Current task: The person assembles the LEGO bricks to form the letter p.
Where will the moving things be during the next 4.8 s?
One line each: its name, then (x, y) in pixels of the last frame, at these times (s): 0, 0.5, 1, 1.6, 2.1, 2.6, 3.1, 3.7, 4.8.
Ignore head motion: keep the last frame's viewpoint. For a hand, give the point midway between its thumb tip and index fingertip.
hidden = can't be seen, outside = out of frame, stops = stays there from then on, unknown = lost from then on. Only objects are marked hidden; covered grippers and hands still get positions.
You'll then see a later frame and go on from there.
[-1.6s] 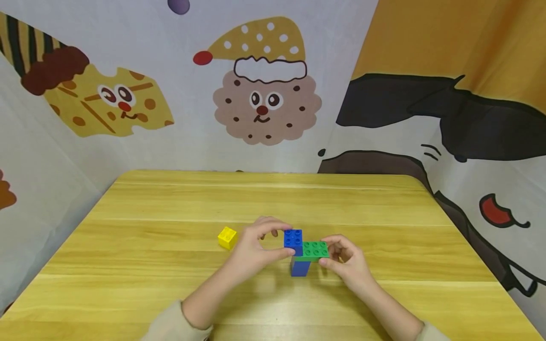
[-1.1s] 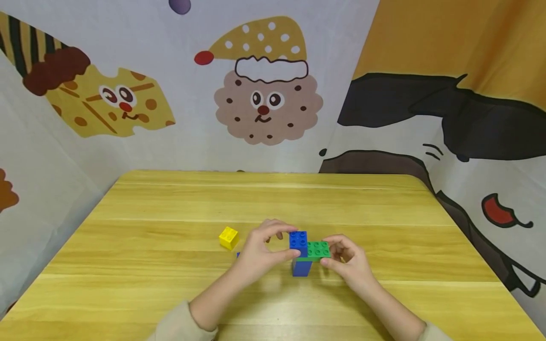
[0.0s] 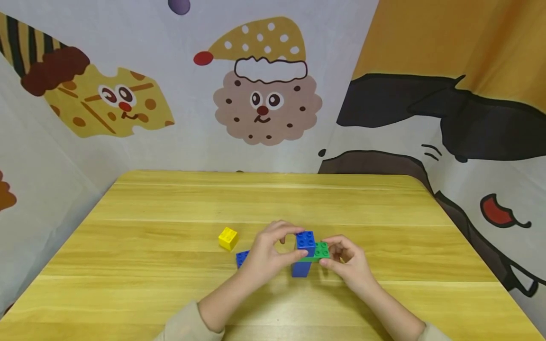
left hand: (310, 243) (311, 244) (304, 243) (262, 239) (237, 233) (230, 233) (228, 236) (228, 237) (231, 232)

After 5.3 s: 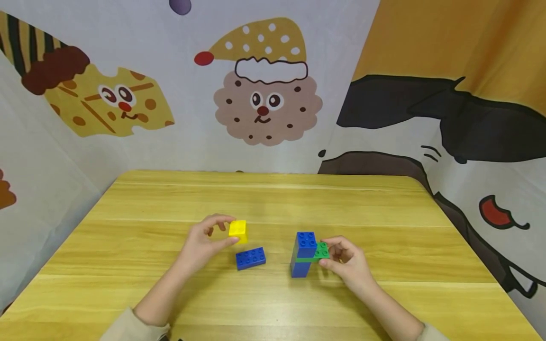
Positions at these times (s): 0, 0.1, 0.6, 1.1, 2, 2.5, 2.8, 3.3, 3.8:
yellow square brick: (238, 231) (241, 229) (257, 225) (280, 224) (323, 227) (330, 234) (332, 237) (332, 240) (332, 243)
left hand: (237, 231) (239, 230) (256, 226) (281, 225) (324, 226) (332, 233) (334, 238) (334, 241) (334, 243)

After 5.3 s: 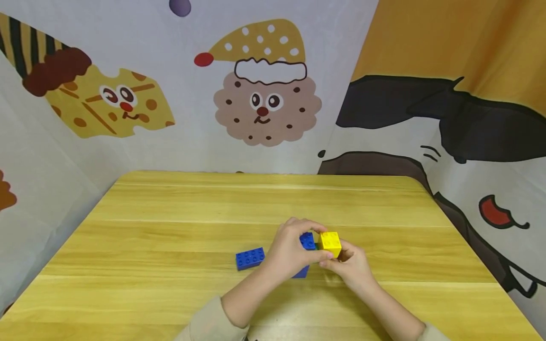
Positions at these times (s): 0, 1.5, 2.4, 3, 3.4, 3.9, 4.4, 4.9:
flat blue rectangular brick: (250, 259) (250, 259) (250, 259) (251, 256) (251, 257) (251, 259) (254, 256) (260, 251)
left hand: (333, 245) (280, 248) (252, 256) (252, 261) (251, 263) (251, 263) (253, 260) (259, 253)

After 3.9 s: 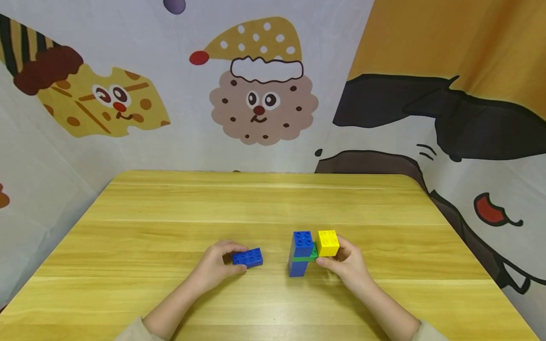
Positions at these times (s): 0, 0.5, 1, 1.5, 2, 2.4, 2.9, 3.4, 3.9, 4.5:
flat blue rectangular brick: (247, 259) (250, 256) (256, 251) (266, 243) (281, 236) (296, 236) (311, 234) (315, 236) stops
left hand: (248, 262) (250, 259) (256, 253) (266, 245) (281, 240) (297, 237) (313, 234) (317, 236) stops

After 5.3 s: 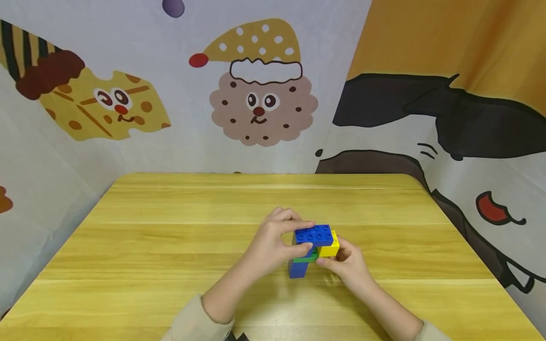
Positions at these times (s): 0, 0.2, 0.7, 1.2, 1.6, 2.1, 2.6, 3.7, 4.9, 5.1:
blue square brick: (309, 253) (309, 253) (309, 253) (309, 253) (309, 253) (309, 253) (303, 249) (295, 243) (290, 247) (290, 245)
yellow square brick: (329, 247) (329, 247) (329, 247) (329, 247) (329, 247) (329, 247) (329, 245) (320, 240) (312, 246) (311, 245)
flat blue rectangular brick: (314, 236) (314, 236) (314, 236) (314, 237) (314, 237) (313, 236) (311, 232) (302, 224) (296, 231) (295, 229)
blue brick column with green plate: (299, 265) (299, 265) (299, 265) (299, 265) (299, 265) (299, 265) (300, 267) (296, 273) (292, 282) (292, 281)
left hand: (316, 238) (316, 237) (315, 237) (316, 239) (316, 239) (309, 238) (301, 234) (293, 225) (285, 236) (284, 236)

